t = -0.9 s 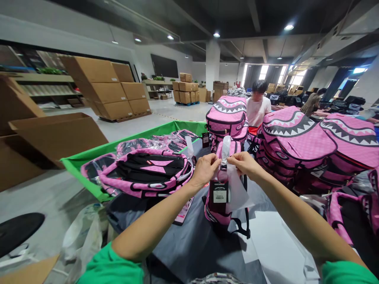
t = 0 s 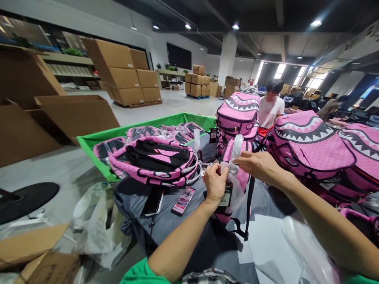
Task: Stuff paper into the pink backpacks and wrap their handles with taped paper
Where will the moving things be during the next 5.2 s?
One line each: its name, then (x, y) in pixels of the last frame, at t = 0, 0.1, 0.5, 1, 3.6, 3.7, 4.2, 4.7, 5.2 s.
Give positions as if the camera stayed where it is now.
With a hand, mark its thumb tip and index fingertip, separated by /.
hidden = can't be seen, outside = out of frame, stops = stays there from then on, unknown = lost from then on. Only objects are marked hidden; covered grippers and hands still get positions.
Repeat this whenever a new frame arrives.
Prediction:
pink shark-print backpack: (232, 183) (232, 183) (232, 183) (236, 178) (250, 179) (243, 179) (234, 178) stops
white tissue paper piece: (236, 189) (235, 189) (234, 188) (238, 188) (243, 195) (241, 193) (241, 195) (243, 192) (239, 198)
left hand: (225, 168)/(222, 174) (224, 168)/(222, 173) (223, 166)/(223, 170) (229, 169)/(232, 171) (246, 179)/(241, 181) (247, 180)/(241, 180) (243, 181)/(240, 182) (244, 175)/(242, 178) (238, 175)/(240, 180)
right hand: (240, 165)/(232, 164) (241, 167)/(231, 165) (235, 168)/(227, 165) (234, 165)/(225, 162) (291, 236)/(285, 247) (277, 197)/(273, 205) (242, 172)/(244, 181) (245, 178)/(244, 182) (239, 179)/(242, 180)

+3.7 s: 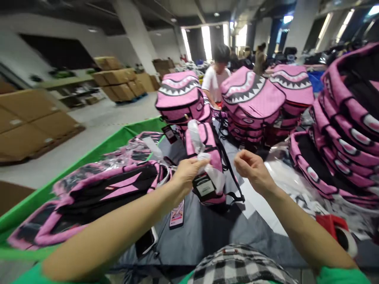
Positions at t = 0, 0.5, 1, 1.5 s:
pink shark-print backpack: (205, 162) (198, 166) (200, 165) (200, 163)
left hand: (212, 158)/(208, 162) (208, 162)/(207, 164) (207, 156)/(207, 160) (203, 160)/(206, 162)
right hand: (236, 160)/(239, 167) (205, 154)/(210, 161) (209, 159)/(211, 162) (206, 162)/(208, 162)

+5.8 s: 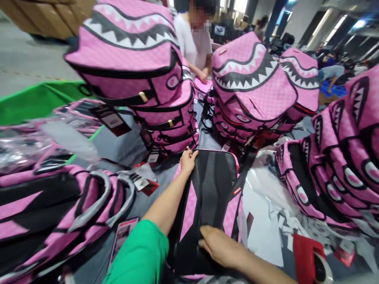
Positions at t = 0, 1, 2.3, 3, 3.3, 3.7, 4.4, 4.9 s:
pink shark-print backpack: (208, 209) (208, 210) (210, 204) (201, 218) (203, 226) (205, 216) (204, 207) (204, 204)
left hand: (199, 150)/(194, 155) (236, 177)/(236, 180) (212, 222)/(220, 218) (197, 165)/(197, 157) (193, 178)/(196, 177) (201, 163)/(199, 164) (207, 175)/(198, 162) (207, 169)/(200, 159)
right hand: (197, 233)/(193, 233) (234, 190)/(239, 191) (211, 160)/(216, 156) (212, 170)/(215, 162) (215, 181)/(214, 176) (210, 170)/(214, 164) (223, 163)/(222, 160) (203, 219)/(192, 209)

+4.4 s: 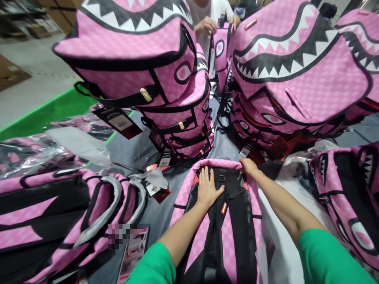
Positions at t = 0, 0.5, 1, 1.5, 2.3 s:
pink shark-print backpack: (218, 225) (218, 221) (217, 209) (218, 210) (219, 216)
left hand: (222, 185)/(213, 170) (223, 178)/(215, 165) outside/(212, 276) (217, 243)/(218, 242) (226, 241)/(218, 213)
right hand: (241, 172)/(241, 168) (217, 254)/(204, 238) (213, 221)/(210, 208) outside (218, 207)/(217, 191)

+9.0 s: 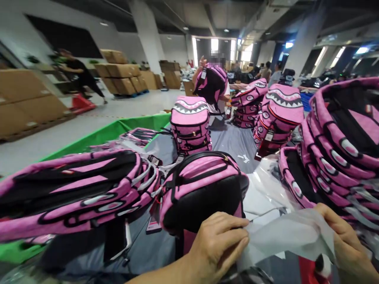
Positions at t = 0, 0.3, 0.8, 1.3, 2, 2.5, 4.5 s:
pink shark-print backpack: (204, 201) (204, 201) (204, 201) (204, 201) (204, 201) (204, 201) (208, 209)
translucent white paper sheet: (287, 237) (271, 215) (240, 210) (205, 175) (200, 181) (197, 181) (216, 204)
left hand: (243, 240)/(252, 241) (258, 244)/(247, 233) (239, 233)/(232, 239) (175, 146)/(171, 162) (181, 161)/(181, 166) (184, 160)/(187, 163) (185, 208)/(189, 191)
right hand: (315, 221)/(313, 229) (297, 195)/(297, 200) (238, 247)/(234, 216) (197, 143)/(211, 144) (199, 155)/(197, 156) (202, 169)/(205, 161) (230, 178)/(220, 179)

